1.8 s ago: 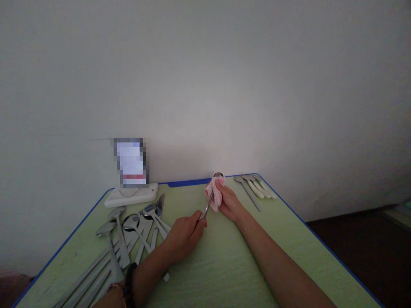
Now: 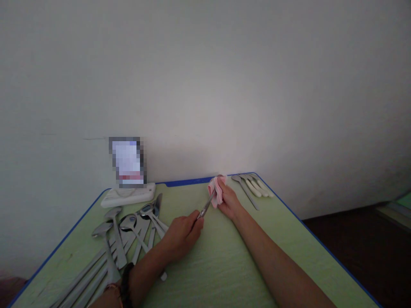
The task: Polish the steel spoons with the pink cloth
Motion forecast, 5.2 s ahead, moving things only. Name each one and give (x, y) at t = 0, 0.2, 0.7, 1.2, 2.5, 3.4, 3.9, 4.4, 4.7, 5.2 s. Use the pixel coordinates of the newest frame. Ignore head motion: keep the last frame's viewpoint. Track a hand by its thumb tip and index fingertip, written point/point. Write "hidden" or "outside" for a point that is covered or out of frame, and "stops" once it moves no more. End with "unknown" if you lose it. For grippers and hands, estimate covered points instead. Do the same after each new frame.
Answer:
left hand: (203, 219)/(200, 229) (201, 217)/(200, 226) (203, 218)/(200, 228) (202, 215)/(203, 211) (202, 211)/(203, 205) (203, 217)/(201, 217) (200, 217)/(202, 204) (201, 214)/(205, 201) stops
right hand: (217, 177)/(215, 181) (214, 178)/(212, 184) (216, 177)/(215, 180) (214, 178)/(211, 183) (213, 179)/(209, 183) (211, 180)/(205, 185) (220, 175)/(214, 178) (210, 183)/(206, 186) (208, 183)/(207, 189) (208, 188)/(205, 188)

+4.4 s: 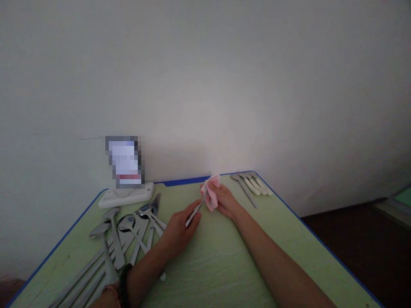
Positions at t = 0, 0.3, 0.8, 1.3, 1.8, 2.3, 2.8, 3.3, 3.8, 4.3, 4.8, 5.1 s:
steel spoon: (201, 204) (201, 205) (200, 203) (203, 206) (211, 202) (209, 201) (206, 201) (207, 202) (210, 202) (210, 204) (205, 204) (206, 205)
left hand: (199, 213)/(204, 200) (200, 215)/(204, 201) (198, 213)/(202, 199) (202, 217)/(205, 199) (204, 221)/(208, 204) (204, 224)/(208, 204) (199, 220)/(207, 202) (200, 220)/(207, 205) (206, 221)/(209, 206) (209, 229)/(213, 212) (199, 226)/(210, 220) (202, 225)/(211, 222)
right hand: (208, 182)/(204, 185) (207, 182)/(205, 188) (207, 187)/(204, 187) (213, 176)/(208, 185) (223, 174)/(215, 178) (212, 176)/(206, 184) (212, 177)/(207, 184) (218, 173)/(213, 180) (215, 174)/(212, 183) (210, 180)/(207, 185) (208, 180)/(205, 187) (208, 179)/(204, 187)

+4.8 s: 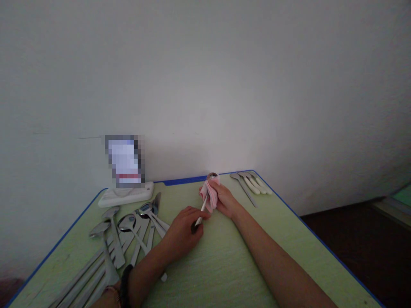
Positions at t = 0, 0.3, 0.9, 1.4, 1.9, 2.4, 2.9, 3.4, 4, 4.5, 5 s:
steel spoon: (205, 203) (206, 204) (205, 204) (205, 204) (205, 205) (205, 206) (204, 206) (204, 207) (202, 203) (198, 190) (204, 196)
left hand: (199, 225)/(210, 219) (202, 224)/(211, 220) (198, 226)/(204, 228) (200, 226)/(204, 229) (201, 226)/(205, 230) (201, 227)/(206, 231) (201, 228)/(206, 231) (201, 227)/(206, 230) (199, 223)/(205, 224) (191, 206)/(194, 202) (198, 214)/(205, 216)

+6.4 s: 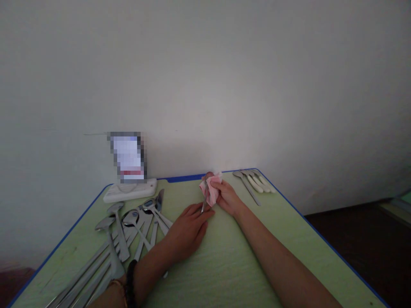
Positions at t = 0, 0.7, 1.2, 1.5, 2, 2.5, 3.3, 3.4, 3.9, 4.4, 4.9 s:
left hand: (206, 223)/(217, 213) (203, 223)/(217, 213) (206, 220)/(215, 213) (203, 223)/(214, 222) stops
right hand: (210, 182)/(209, 178) (209, 182)/(208, 181) (220, 172)/(213, 172) (207, 182)/(205, 182) (210, 188)/(206, 182) (209, 179)/(208, 182) (208, 182)/(208, 182) (209, 183)/(207, 181) (212, 177)/(209, 183) (213, 178)/(208, 185) (206, 185)/(206, 180)

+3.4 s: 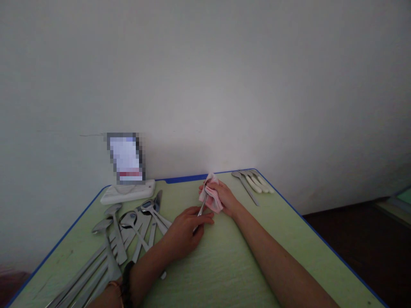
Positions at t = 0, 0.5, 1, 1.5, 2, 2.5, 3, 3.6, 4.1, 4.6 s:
right hand: (207, 184)/(206, 182) (211, 178)/(207, 184) (211, 178)/(206, 186) (205, 186)/(204, 181) (213, 175)/(210, 179) (212, 179)/(209, 176) (209, 179)/(207, 180) (223, 171)/(215, 171) (224, 170)/(217, 176) (212, 178)/(211, 179)

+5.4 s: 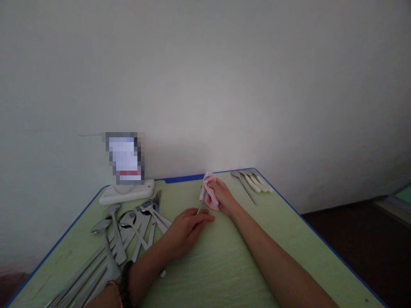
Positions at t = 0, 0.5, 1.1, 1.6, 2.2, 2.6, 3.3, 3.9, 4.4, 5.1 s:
steel spoon: (202, 202) (204, 201) (203, 205) (202, 205) (202, 205) (202, 204) (203, 199) (195, 191) (195, 185) (196, 181)
pink cloth: (209, 191) (212, 187) (211, 189) (210, 190) (210, 190) (210, 190) (212, 186) (204, 179) (206, 178) (200, 177)
left hand: (205, 222)/(215, 219) (206, 221)/(215, 220) (208, 224)/(216, 223) (208, 223)/(216, 224) (208, 224)/(216, 224) (205, 224)/(215, 221) (201, 213)/(208, 210) (197, 201)/(202, 202) (193, 184)/(192, 189) (195, 185)/(197, 196)
right hand: (207, 183)/(206, 183) (215, 172)/(207, 175) (207, 181)/(204, 184) (206, 185)/(204, 182) (206, 183)/(204, 182) (205, 182)/(203, 182) (218, 169)/(207, 172) (215, 170)/(207, 173) (218, 168)/(211, 169) (210, 168)/(204, 166)

